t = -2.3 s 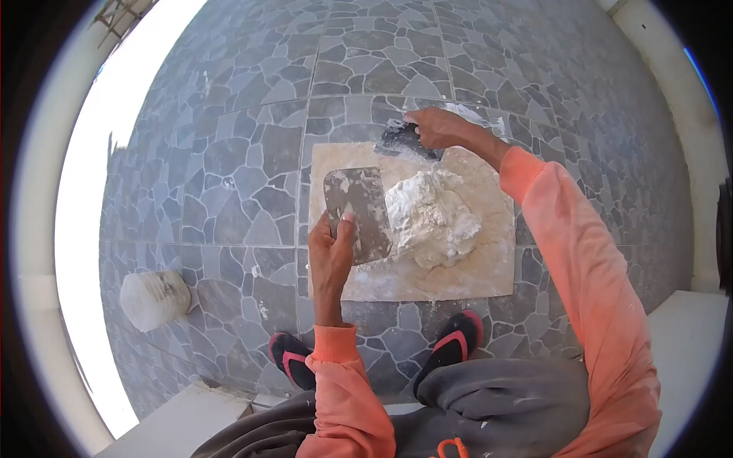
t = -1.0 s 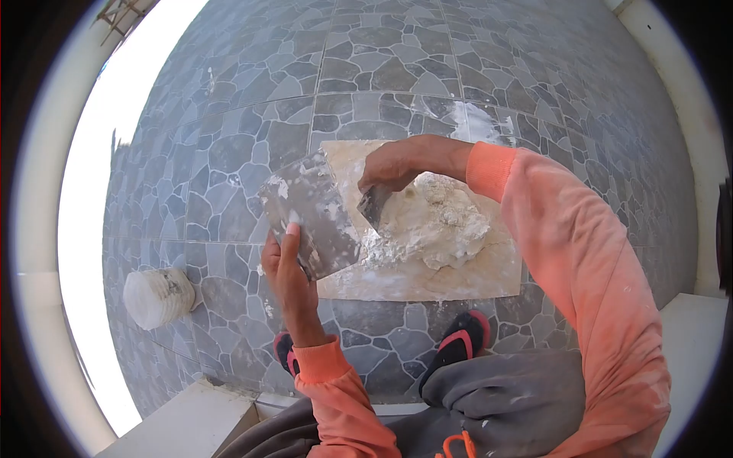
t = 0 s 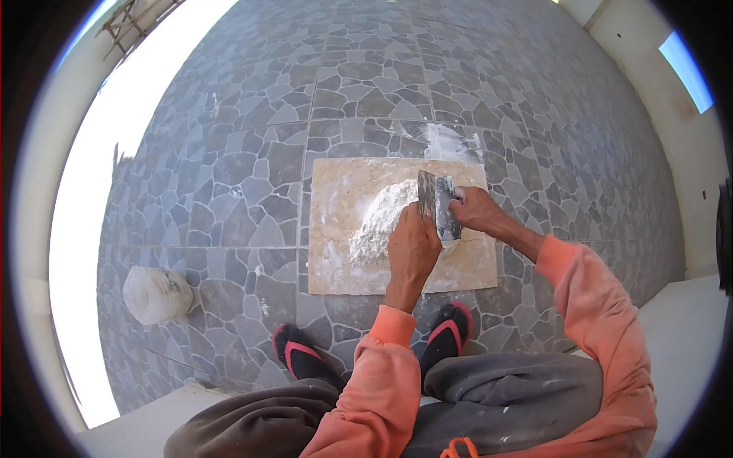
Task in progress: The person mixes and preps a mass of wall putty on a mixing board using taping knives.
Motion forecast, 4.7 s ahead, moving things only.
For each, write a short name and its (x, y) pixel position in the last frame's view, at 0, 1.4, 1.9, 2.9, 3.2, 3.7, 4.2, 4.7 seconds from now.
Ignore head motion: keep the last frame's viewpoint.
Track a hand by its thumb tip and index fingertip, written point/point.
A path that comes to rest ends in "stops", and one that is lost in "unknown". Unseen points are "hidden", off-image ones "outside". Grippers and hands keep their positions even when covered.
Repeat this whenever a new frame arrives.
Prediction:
plain steel scraper blade: (427, 197) (413, 196) (441, 198) (419, 179) (439, 174) (456, 205) (424, 186) (415, 178)
black-handled taping knife: (447, 210) (457, 253) (454, 226) (426, 267) (435, 258) (448, 234) (455, 225) (442, 252)
mass of white wall putty: (384, 221) (429, 220) (397, 211) (426, 221) (438, 216) (465, 186) (465, 186) (439, 209)
left hand: (428, 215)/(421, 212) (408, 205)/(404, 206) (436, 214)/(430, 213) (411, 188)/(403, 189) (430, 180)/(418, 180) (445, 217)/(437, 215) (413, 201)/(410, 197) (408, 184)/(402, 186)
right hand: (453, 204)/(456, 209) (467, 255)/(464, 243) (461, 225)/(455, 219) (432, 271)/(434, 266) (442, 261)/(442, 256) (450, 233)/(446, 228) (468, 232)/(462, 224) (448, 257)/(447, 253)

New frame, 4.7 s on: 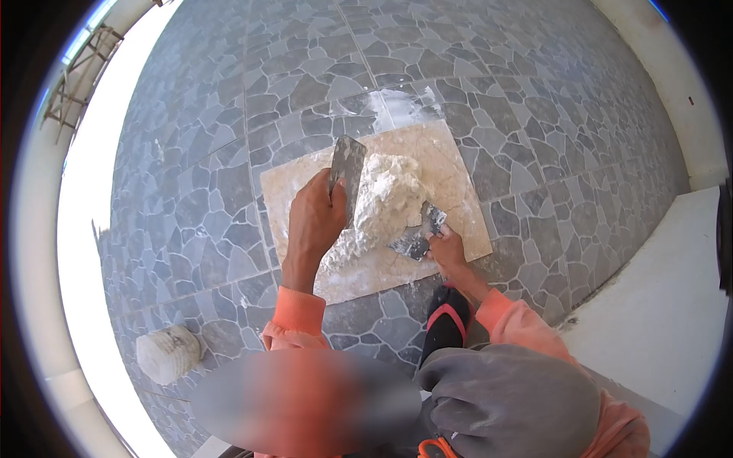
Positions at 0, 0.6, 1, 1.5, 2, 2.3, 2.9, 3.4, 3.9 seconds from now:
plain steel scraper blade: (347, 174) (376, 173) (402, 182) (356, 175) (339, 177) (356, 177) (380, 183) (350, 188) (365, 174)
black-handled taping knife: (419, 231) (417, 224) (412, 211) (413, 200) (437, 202) (419, 206) (403, 204) (432, 163) (399, 176)
mass of white wall putty: (381, 204) (392, 197) (373, 187) (373, 187) (379, 200) (386, 195) (352, 186) (386, 193) (368, 191)
left hand: (339, 185)/(335, 187) (366, 191)/(360, 191) (393, 199)/(384, 200) (348, 193)/(345, 189) (332, 180)/(326, 181) (350, 185)/(344, 192) (376, 193)/(369, 193) (346, 192)/(342, 200) (362, 185)/(361, 189)
right hand: (427, 235)/(425, 231) (423, 228)/(424, 225) (417, 211)/(412, 208) (430, 206)/(424, 200) (452, 203)/(447, 194) (430, 202)/(423, 194) (409, 202)/(407, 198) (445, 153)/(442, 147) (411, 168)/(405, 163)

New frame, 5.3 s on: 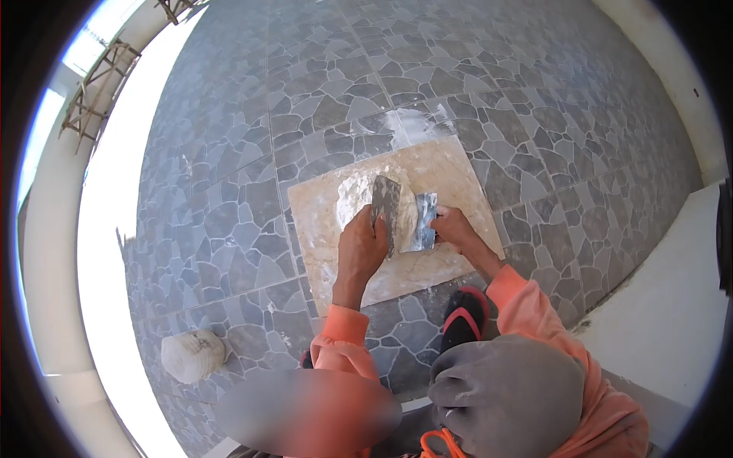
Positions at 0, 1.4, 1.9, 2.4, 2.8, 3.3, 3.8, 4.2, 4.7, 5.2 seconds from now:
plain steel scraper blade: (386, 210) (345, 212) (340, 224) (329, 233) (343, 254) (331, 217) (336, 219) (321, 222) (324, 231) (325, 231)
black-handled taping knife: (420, 222) (403, 188) (378, 221) (358, 236) (367, 230) (379, 222) (359, 220) (391, 211) (385, 231) (380, 242)
left hand: (381, 217)/(375, 223) (326, 220)/(330, 213) (309, 223)/(314, 218) (301, 234)/(309, 228) (312, 257)/(319, 254) (321, 219)/(315, 216) (326, 221)/(328, 217) (311, 222)/(314, 215) (316, 222)/(312, 228) (318, 217)/(315, 225)
right hand: (429, 221)/(422, 217) (419, 184)/(414, 170) (414, 228)/(403, 215) (408, 244)/(392, 237) (404, 226)/(388, 218) (403, 226)/(402, 218) (393, 224)/(392, 217) (425, 216)/(422, 204) (406, 235)/(402, 220) (400, 246)/(398, 231)

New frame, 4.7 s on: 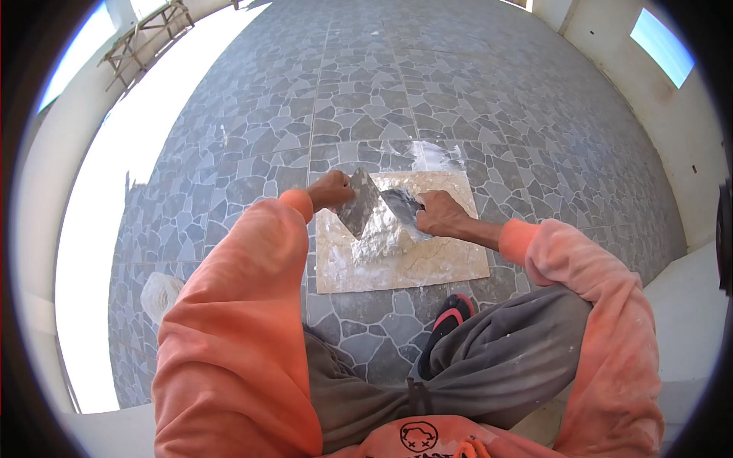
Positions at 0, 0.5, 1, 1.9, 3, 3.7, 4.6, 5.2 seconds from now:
plain steel scraper blade: (357, 203) (359, 202) (366, 210) (379, 208) (339, 219) (341, 217) (340, 219) (336, 179)
black-handled taping knife: (407, 212) (403, 217) (419, 208) (399, 204) (407, 210) (407, 211) (413, 210) (405, 181)
left hand: (355, 193)/(348, 198) (358, 189)/(352, 195) (346, 207)/(352, 204) (353, 205)/(366, 203) (320, 205)/(330, 209) (320, 203)/(330, 206) (319, 205)/(328, 209) (318, 176)/(323, 176)
right hand: (423, 216)/(420, 208) (420, 219)/(417, 213) (432, 210)/(431, 205) (420, 217)/(417, 209) (426, 222)/(426, 214) (426, 222)/(425, 215) (431, 217)/(430, 211) (417, 178)/(412, 181)

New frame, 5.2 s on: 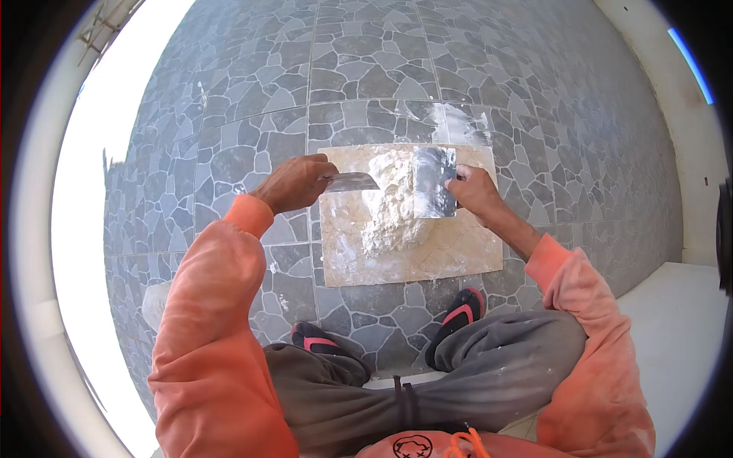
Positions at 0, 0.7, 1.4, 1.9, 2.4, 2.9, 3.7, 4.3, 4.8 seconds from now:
plain steel scraper blade: (349, 182) (383, 132) (399, 198) (382, 182) (394, 136) (414, 147) (415, 149) (383, 137) (389, 131)
black-handled taping knife: (434, 182) (494, 179) (451, 196) (425, 214) (467, 236) (516, 176) (468, 187) (502, 149) (374, 147)
left hand: (326, 179)/(332, 176) (369, 111)/(358, 129) (411, 179)/(407, 188) (391, 165)/(390, 173) (384, 122)/(382, 133) (402, 127)/(406, 136) (407, 129)/(412, 136) (369, 115)/(375, 126) (380, 130)/(402, 135)
right hand: (450, 183)/(443, 181) (512, 170)/(504, 171) (476, 193)/(463, 194) (446, 205)/(434, 209) (490, 224)/(478, 220) (498, 212)/(516, 180) (478, 235)/(485, 194) (498, 186)/(498, 171) (414, 214)/(390, 151)

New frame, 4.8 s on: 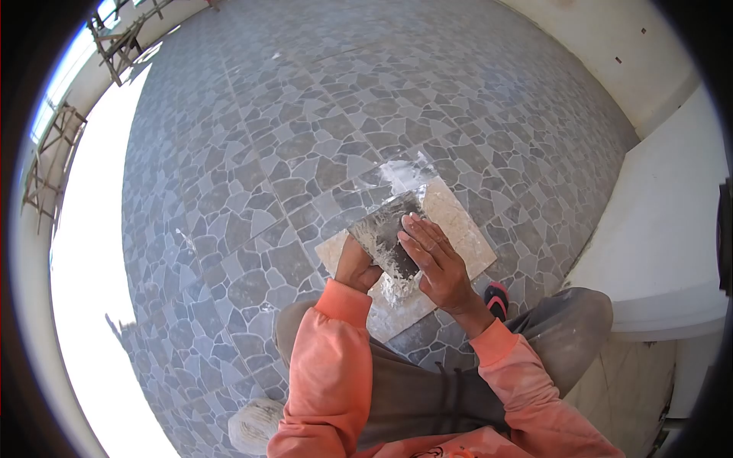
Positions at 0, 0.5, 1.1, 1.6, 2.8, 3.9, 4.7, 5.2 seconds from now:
plain steel scraper blade: (382, 217) (385, 212) (413, 247) (393, 222) (375, 244) (398, 227) (414, 211) (402, 210)
black-handled taping knife: (389, 235) (454, 206) (442, 198) (445, 256) (400, 253) (432, 251) (417, 322) (392, 304)
mass of white wall putty: (399, 286) (399, 286) (399, 286) (399, 286) (399, 286) (399, 286) (399, 286) (405, 238)
left hand: (380, 221)/(392, 216) (369, 204)/(378, 206) (406, 228)/(415, 237) (377, 212)/(387, 217) (369, 227)/(359, 229) (391, 232)/(389, 224) (406, 211)/(405, 203) (394, 211)/(391, 202)
right hand: (427, 258)/(402, 233) (461, 238)/(459, 225) (463, 193)/(444, 205) (455, 241)/(449, 251) (426, 272)/(416, 261) (445, 260)/(442, 255) (421, 327)/(423, 329) (395, 308)/(395, 305)

